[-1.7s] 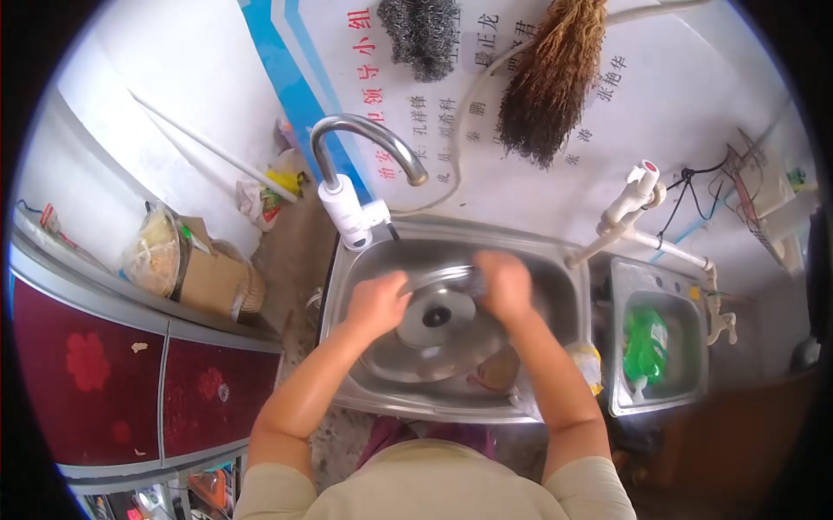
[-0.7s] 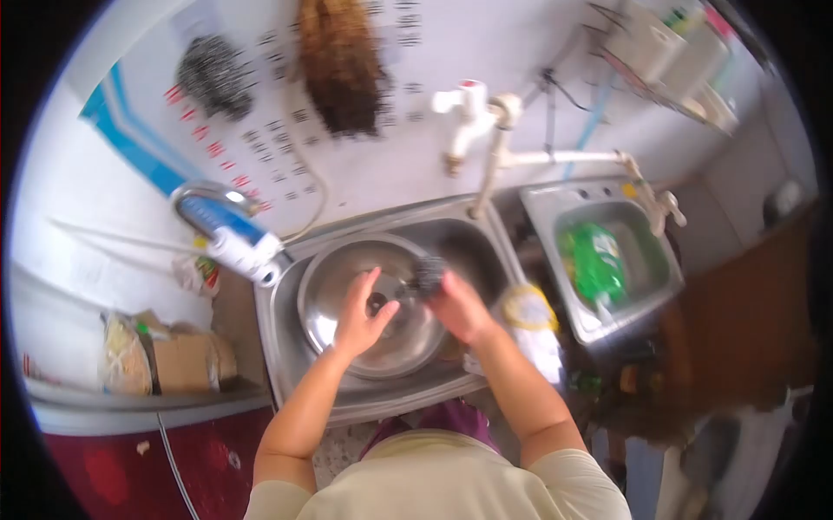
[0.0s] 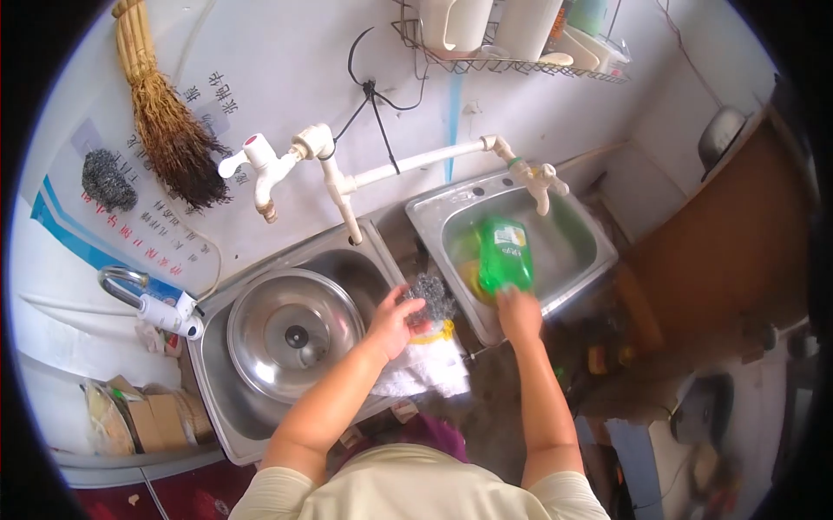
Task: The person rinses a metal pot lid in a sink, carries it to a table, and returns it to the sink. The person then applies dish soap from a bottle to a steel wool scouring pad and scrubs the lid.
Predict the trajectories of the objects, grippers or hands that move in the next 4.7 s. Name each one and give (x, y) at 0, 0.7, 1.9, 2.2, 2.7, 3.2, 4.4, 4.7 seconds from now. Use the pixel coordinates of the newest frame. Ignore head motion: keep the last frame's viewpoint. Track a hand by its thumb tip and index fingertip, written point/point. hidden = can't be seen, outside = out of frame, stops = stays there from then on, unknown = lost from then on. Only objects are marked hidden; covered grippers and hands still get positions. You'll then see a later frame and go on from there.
steel wool scouring pad: (428, 298) (437, 295) (441, 187) (419, 178) (414, 216) (447, 238) hidden hidden
green dish soap bottle: (504, 257) (472, 261) (455, 237) (421, 231) (449, 193) (454, 193) (438, 195) (403, 199)
left hand: (421, 300)/(417, 287) (429, 296)/(432, 280) (437, 197)/(431, 177) (416, 185)/(412, 161) (412, 229)/(404, 215) (439, 239)/(435, 210) (453, 214)/(422, 181) (417, 223)/(382, 178)
right hand: (499, 293)/(508, 298) (481, 258)/(492, 269) (461, 127)/(480, 128) (444, 131)/(460, 134) (461, 151)/(475, 125) (461, 132)/(459, 132) (446, 146)/(450, 144) (421, 150)/(421, 143)

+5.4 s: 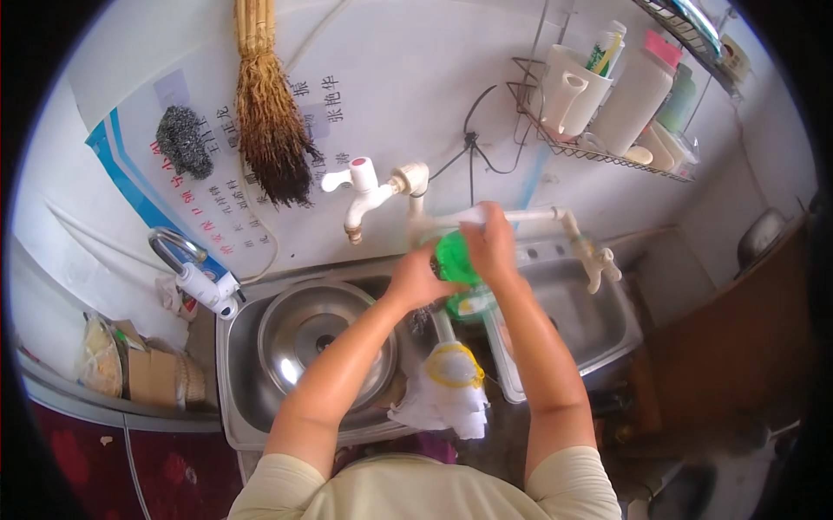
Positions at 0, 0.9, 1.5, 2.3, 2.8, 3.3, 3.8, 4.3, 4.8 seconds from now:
metal pot lid with black knob: (321, 342) (321, 342) (321, 342) (321, 342) (321, 342) (321, 342) (322, 344) (340, 341) (338, 341)
steel wool scouring pad: (436, 266) (455, 256) (470, 248) (479, 233) (474, 234) (383, 307) (321, 322) hidden hidden
green dish soap bottle: (458, 264) (484, 257) (496, 266) (497, 261) (487, 264) stops
left hand: (466, 290)/(447, 237) (483, 283)/(462, 224) (476, 232)/(457, 204) (459, 202)/(451, 196) (452, 208)/(450, 202) (378, 294)/(378, 285) (268, 340)/(248, 317) (281, 334)/(277, 327) (282, 340)/(277, 330)
right hand: (465, 220)/(479, 206) (504, 212)/(520, 201) (531, 206)/(527, 184) (514, 185)/(499, 199) (531, 182)/(520, 179) (363, 321)/(386, 283) (322, 328)/(321, 303) (311, 345)/(302, 320) (339, 331)/(341, 305)

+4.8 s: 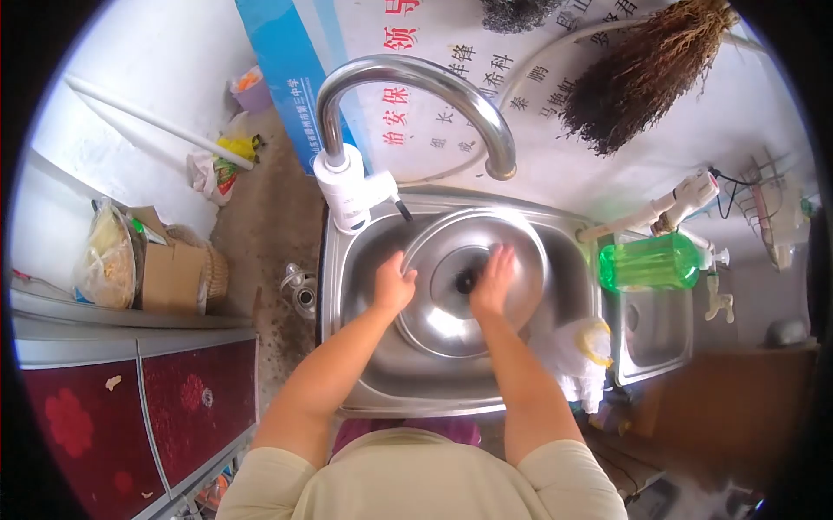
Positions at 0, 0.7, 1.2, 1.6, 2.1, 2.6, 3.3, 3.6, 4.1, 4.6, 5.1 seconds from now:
metal pot lid with black knob: (469, 281) (470, 283) (471, 285) (469, 286) (469, 283) (461, 309) (461, 309) (461, 333) (455, 303) (442, 304) (448, 302)
steel wool scouring pad: hidden (490, 249) (506, 300) (495, 245) (495, 289) (552, 272) (555, 283) (483, 308) (525, 264) (538, 274) (545, 274)
left hand: (415, 272)/(405, 255) (414, 275)/(410, 266) (418, 276)/(409, 256) (415, 278)/(408, 258) (416, 283)/(423, 250) (424, 300)/(431, 286) (414, 296)/(420, 284) (452, 304)/(449, 309) (415, 296)/(401, 304) (398, 290)/(383, 294) (408, 289)/(390, 296)
right hand: (485, 274)/(500, 246) (486, 256)/(495, 249) (503, 300)/(512, 295) (496, 244)/(500, 239) (489, 299)/(502, 274) (531, 275)/(548, 267) (526, 281)/(553, 276) (504, 295)/(507, 293) (518, 262)/(534, 257) (508, 277)/(533, 270) (514, 276)/(538, 271)

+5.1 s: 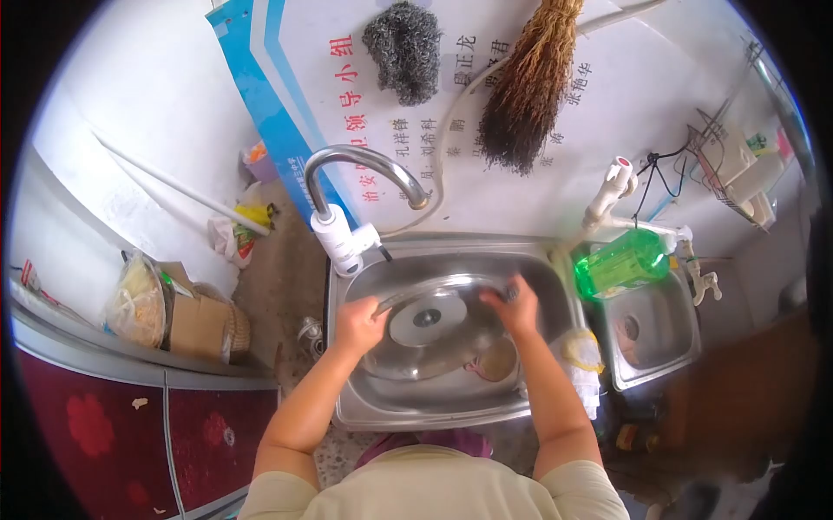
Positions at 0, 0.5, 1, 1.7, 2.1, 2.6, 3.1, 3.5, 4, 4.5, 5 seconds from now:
metal pot lid with black knob: (431, 325) (429, 328) (434, 324) (447, 330) (439, 325) (434, 325) (433, 324) (450, 318) (461, 332) (418, 324) (436, 339)
steel wool scouring pad: (510, 290) (504, 291) (496, 284) (466, 278) (462, 293) (451, 334) (452, 283) (448, 380) (522, 334) (474, 325) (430, 316)
left hand: (389, 310)/(373, 315) (394, 306)/(376, 313) (410, 299)/(388, 305) (414, 307)/(396, 312) (399, 311)/(392, 310) (388, 315)/(386, 306) (394, 310)/(386, 311) (404, 312)/(393, 318) (410, 309)/(403, 307) (369, 319)/(382, 315) (373, 333)/(382, 332)
right hand: (482, 295)/(505, 289) (480, 293)/(501, 283) (478, 288)/(497, 279) (459, 289)/(472, 265) (453, 300)/(470, 287) (460, 330)/(472, 310) (454, 289)/(458, 283) (434, 367)/(436, 352) (533, 322)/(526, 309) (413, 375)/(401, 358) (382, 341)/(377, 328)

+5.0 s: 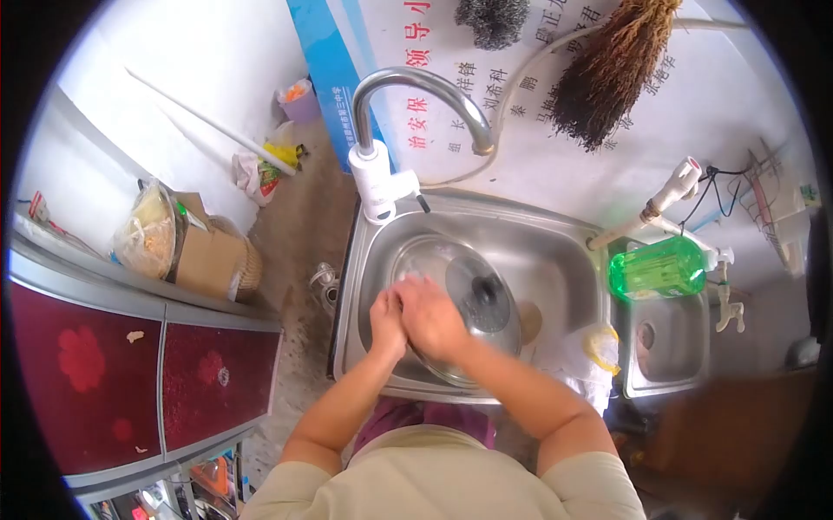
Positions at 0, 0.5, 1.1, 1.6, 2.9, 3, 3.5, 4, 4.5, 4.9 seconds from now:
metal pot lid with black knob: (462, 307) (446, 314) (448, 304) (484, 294) (461, 287) (459, 288) (467, 290) (483, 296) (468, 284) (459, 294)
steel wool scouring pad: (463, 281) (422, 265) (440, 241) (518, 233) (504, 240) (511, 238) (499, 235) (514, 243) (528, 251) (504, 240)
left hand: (396, 289)/(405, 289) (391, 276)/(395, 277) (396, 262)/(398, 263) (459, 217)/(461, 231) (427, 250)/(418, 259) (425, 250)/(416, 260) (429, 254)/(419, 257) (446, 254)/(436, 258) (410, 259)/(404, 262) (434, 250)/(423, 256)
right hand: (405, 299)/(402, 284) (423, 258)/(426, 250) (431, 223)/(437, 222) (523, 216)/(528, 217) (512, 235)/(518, 217) (516, 237)/(522, 221) (500, 237)/(502, 212) (464, 247)/(469, 241) (529, 233)/(531, 234) (512, 223)/(512, 225)

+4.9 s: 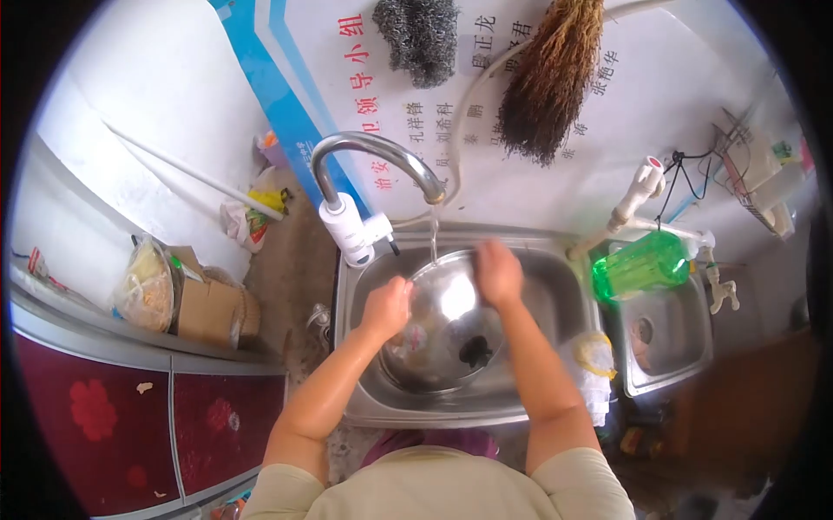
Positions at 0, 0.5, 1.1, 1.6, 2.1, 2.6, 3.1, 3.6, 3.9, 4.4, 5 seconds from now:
metal pot lid with black knob: (440, 324) (438, 323) (437, 314) (430, 307) (434, 308) (442, 321) (443, 317) (448, 321) (451, 315) (446, 318) (443, 292)
steel wool scouring pad: (478, 266) (448, 243) (378, 239) (375, 204) (455, 222) (449, 262) (466, 268) hidden hidden hidden hidden
left hand: (411, 285)/(402, 292) (401, 281)/(394, 288) (381, 303)/(376, 287) (383, 302)/(379, 286) (395, 279)/(391, 275) (410, 272)/(406, 281) (407, 274)/(401, 285) (412, 272)/(405, 284) (409, 283)/(400, 294) (432, 268)/(424, 272) (393, 266)/(385, 275)
right hand: (482, 249)/(484, 250) (446, 240)/(451, 227) (367, 239)/(365, 230) (373, 195)/(372, 184) (440, 224)/(446, 213) (452, 272)/(455, 244) (470, 268)/(477, 241) (443, 274)/(448, 243) (486, 254)/(490, 242) (478, 262)/(480, 252) (514, 258)/(512, 258)

